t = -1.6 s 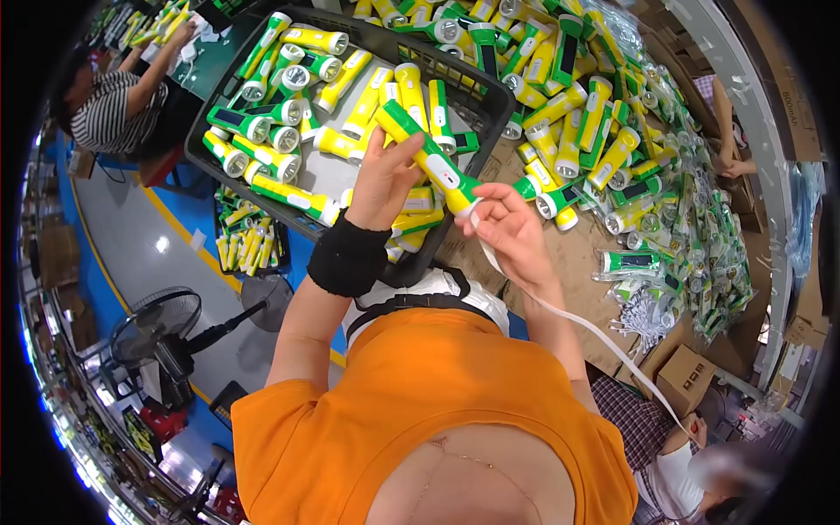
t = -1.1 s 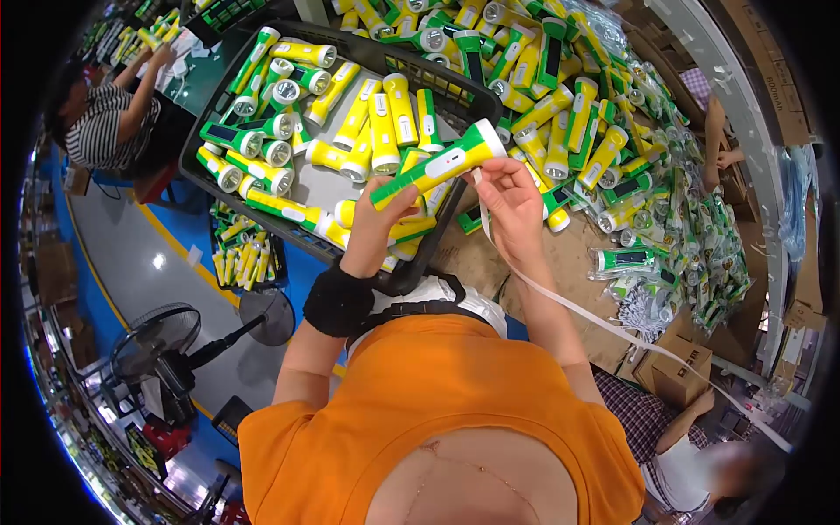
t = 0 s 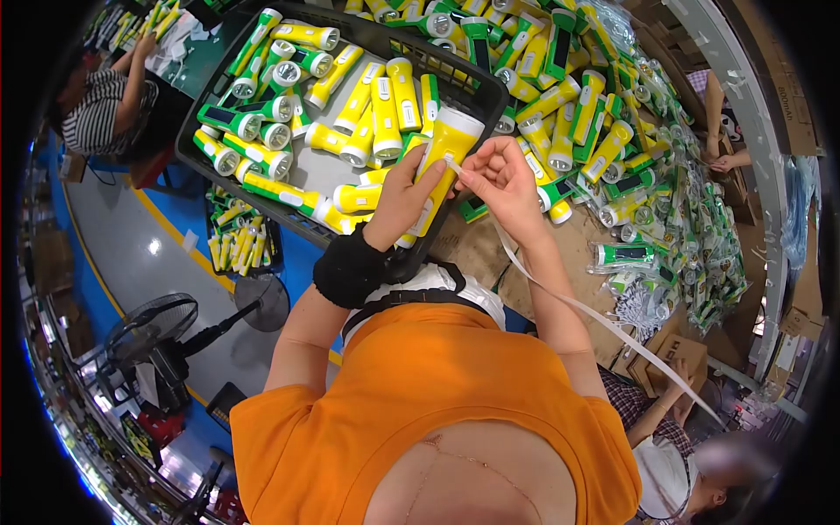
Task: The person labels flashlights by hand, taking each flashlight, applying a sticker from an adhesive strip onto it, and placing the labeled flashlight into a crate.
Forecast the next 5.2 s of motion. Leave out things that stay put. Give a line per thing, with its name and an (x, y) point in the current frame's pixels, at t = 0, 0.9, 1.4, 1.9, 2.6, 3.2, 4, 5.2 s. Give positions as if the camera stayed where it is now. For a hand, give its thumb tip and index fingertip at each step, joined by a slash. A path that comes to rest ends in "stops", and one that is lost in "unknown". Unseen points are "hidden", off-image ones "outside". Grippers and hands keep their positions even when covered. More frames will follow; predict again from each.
white adhesive sticker strip: (601, 319) (595, 338) (653, 316) (618, 425) (599, 274) (538, 212) (535, 295) (489, 353)
yellow and green flashlight: (436, 173) (439, 180) (520, 191) (616, 73) hidden hidden hidden hidden
yellow and green flashlight: (230, 121) (230, 121) (230, 121) (230, 121) (230, 121) (230, 121) (230, 121) (325, 202)
left hand: (446, 165)/(447, 152) (441, 167)/(447, 165) (514, 205)/(504, 173) (609, 99)/(618, 94) (269, 297)/(274, 300) (370, 367)/(383, 358) (277, 276)/(278, 277) (299, 177)/(343, 187)
right hand: (465, 175)/(480, 158) (457, 175)/(463, 166) (478, 189)/(476, 183) (503, 301)/(512, 280) (510, 220)/(512, 212) (491, 181)/(492, 172) (460, 241)/(471, 221) (367, 270)/(356, 260)

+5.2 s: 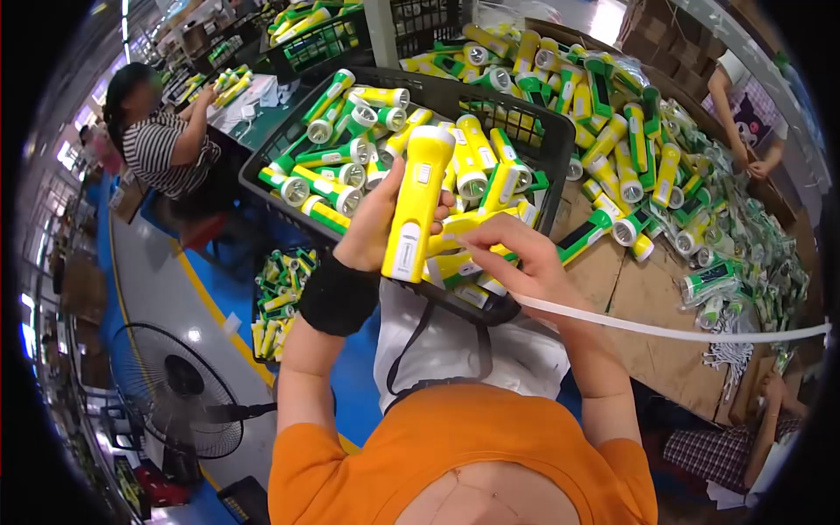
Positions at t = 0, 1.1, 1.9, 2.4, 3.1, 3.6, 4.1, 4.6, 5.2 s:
white adhesive sticker strip: (656, 332) (629, 234) (645, 257) (681, 286) (665, 262) (652, 200) (594, 190) (614, 174) (608, 165)
yellow and green flashlight: (417, 203) (428, 170) (478, 123) (604, 114) hidden hidden hidden hidden hidden
yellow and green flashlight: (328, 118) (328, 118) (328, 118) (328, 118) (326, 98) (324, 77) (447, 148) (444, 146) (440, 130)
left hand: (395, 157)/(443, 177) (434, 156)/(422, 138) (488, 138)/(472, 90) (617, 100)/(598, 91) (394, 70)/(393, 59) (299, 74)/(283, 69) (447, 115)/(459, 123) (443, 120)/(446, 118) (439, 116)/(440, 101)
right hand: (480, 257)/(467, 241) (445, 165)/(459, 143) (494, 145)/(496, 141) (604, 176)/(604, 168) (611, 186)/(611, 175) (509, 132)/(511, 116) (457, 130)/(461, 114) (464, 124)/(468, 108) (459, 124)/(472, 111)

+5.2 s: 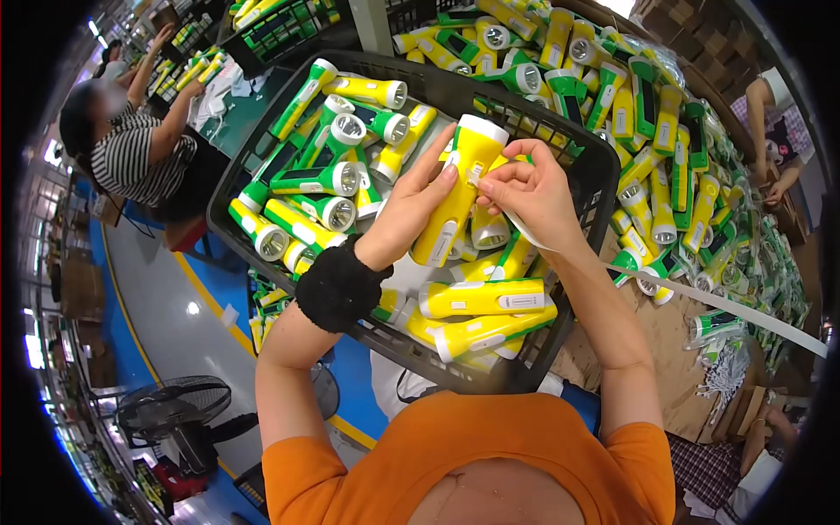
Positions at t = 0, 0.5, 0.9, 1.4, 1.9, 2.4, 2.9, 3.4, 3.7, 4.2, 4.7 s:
white adhesive sticker strip: (669, 285) (667, 290) (673, 294) (699, 167) (775, 403) (721, 390) (625, 423) (664, 389) (660, 340) (682, 324) (679, 324)
yellow and green flashlight: (457, 192) (449, 189) (445, 195) (566, 281) (686, 177) hidden hidden hidden hidden hidden hidden
yellow and green flashlight: (404, 140) (404, 140) (404, 140) (404, 140) (404, 140) (410, 139) (415, 138) (420, 178) (468, 212) (454, 204) (451, 205)
left hand: (456, 170)/(455, 132) (463, 176)/(448, 135) (469, 182)/(441, 136) (572, 270)/(582, 186) (687, 181)/(698, 178) (599, 138)/(597, 129) (417, 166)/(398, 166) (403, 128)/(426, 131) (460, 175)/(482, 177) (458, 178)/(475, 163) (449, 170)/(482, 182)
right hand: (485, 182)/(502, 156) (475, 185)/(497, 160) (476, 196)/(476, 191) (537, 182)/(535, 184) (618, 371)/(617, 368) (587, 365)/(585, 359) (546, 307)/(545, 301) (487, 270)/(484, 211) (501, 221)/(501, 182) (506, 199)/(509, 157) (495, 198)/(504, 160)

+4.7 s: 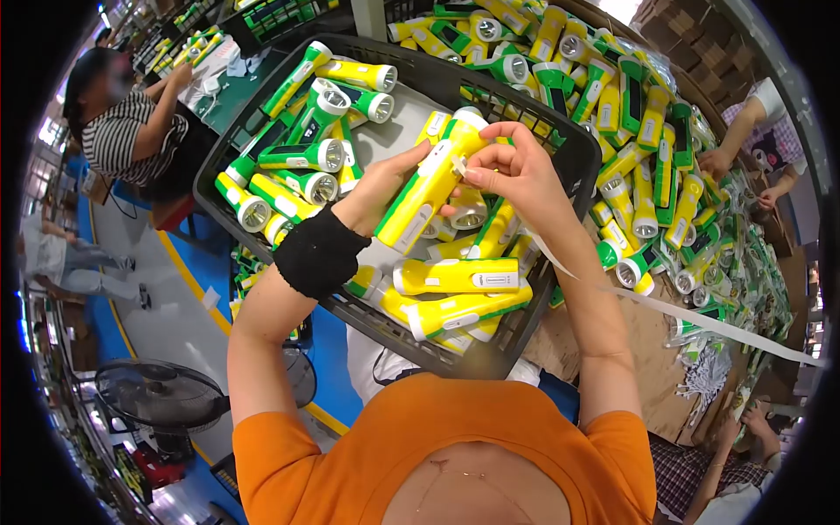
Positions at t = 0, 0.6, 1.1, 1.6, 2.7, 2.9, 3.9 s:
white adhesive sticker strip: (656, 304) (655, 293) (647, 293) (671, 334) (687, 376) (679, 374) (663, 285)
yellow and green flashlight: (430, 181) (444, 183) (441, 179) (468, 158) hidden hidden hidden
yellow and green flashlight: (315, 114) (315, 114) (315, 114) (315, 114) (320, 106) (320, 107) (465, 172)
left hand: (428, 144)/(461, 158) (434, 148)/(455, 151) (450, 157)/(456, 151) (485, 179)/(474, 144) (352, 116)/(326, 92) (333, 131)/(311, 118) (468, 157)/(484, 150)
right hand: (471, 171)/(483, 137) (472, 171)/(488, 143) (464, 172)/(488, 142) (497, 180)/(494, 177) (617, 273)/(623, 248) (572, 250)/(588, 199) (493, 161)/(517, 140)

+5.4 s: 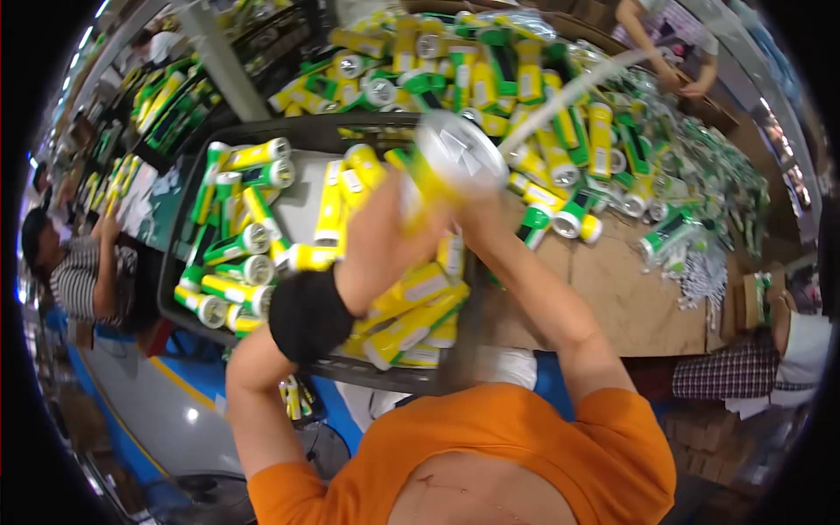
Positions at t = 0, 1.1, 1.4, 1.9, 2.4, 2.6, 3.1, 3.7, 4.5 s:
white adhesive sticker strip: (558, 102) (669, 259) (648, 244) (612, 270) (570, 231) (562, 222) (566, 242) (685, 255) (681, 270)
yellow and green flashlight: (226, 205) (226, 205) (225, 196) (351, 202) (348, 206) (345, 205) (341, 209) (506, 201) hidden
left hand: (438, 179)/(425, 161) (285, 161)/(276, 154) (237, 205)/(220, 198) (342, 186)/(367, 168) (352, 212)/(350, 175) (353, 204)/(350, 177) (347, 192)/(357, 186) (483, 215)/(465, 160) (486, 95)/(484, 86)
right hand: (437, 181)/(436, 179) (539, 275)/(536, 268) (521, 255)/(520, 246) (382, 213)/(375, 176) (370, 200)/(382, 174) (364, 197)/(380, 174) (363, 194)/(374, 174) (467, 178)/(470, 171) (549, 273)/(547, 267)

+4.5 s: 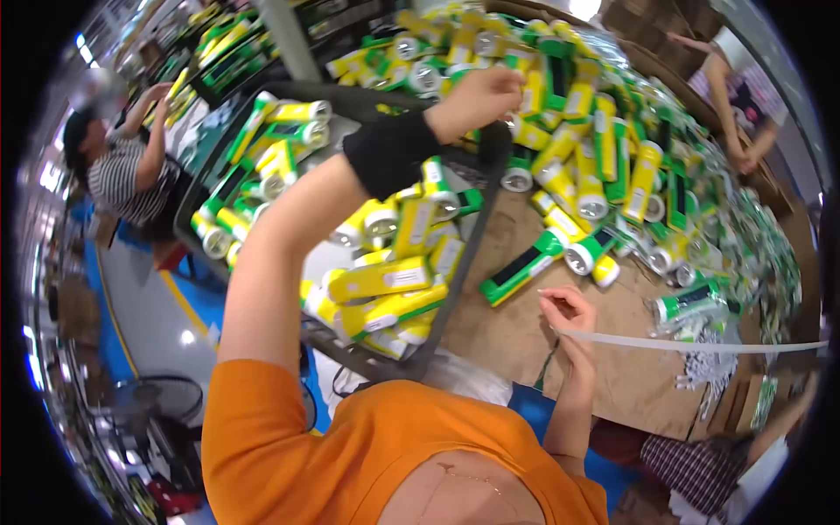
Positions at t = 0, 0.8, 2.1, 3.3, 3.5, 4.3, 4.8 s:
white adhesive sticker strip: (682, 346) (586, 353) (563, 267) (672, 320) (719, 313) (624, 290) (571, 322)
yellow and green flashlight: hidden (359, 149) (357, 174) (544, 128) (601, 123) hidden hidden
left hand: (517, 100)/(521, 91) (346, 186)/(343, 139) (362, 167)/(358, 154) (534, 163)/(527, 124) (606, 135)/(609, 127) (266, 201)/(270, 177) (313, 134)/(344, 147)
right hand: (541, 303)/(541, 296) (422, 197)/(426, 171) (370, 172)/(388, 149) (555, 191)/(553, 195) (580, 270)/(580, 265) (528, 241)/(535, 220) (376, 203)/(375, 179)

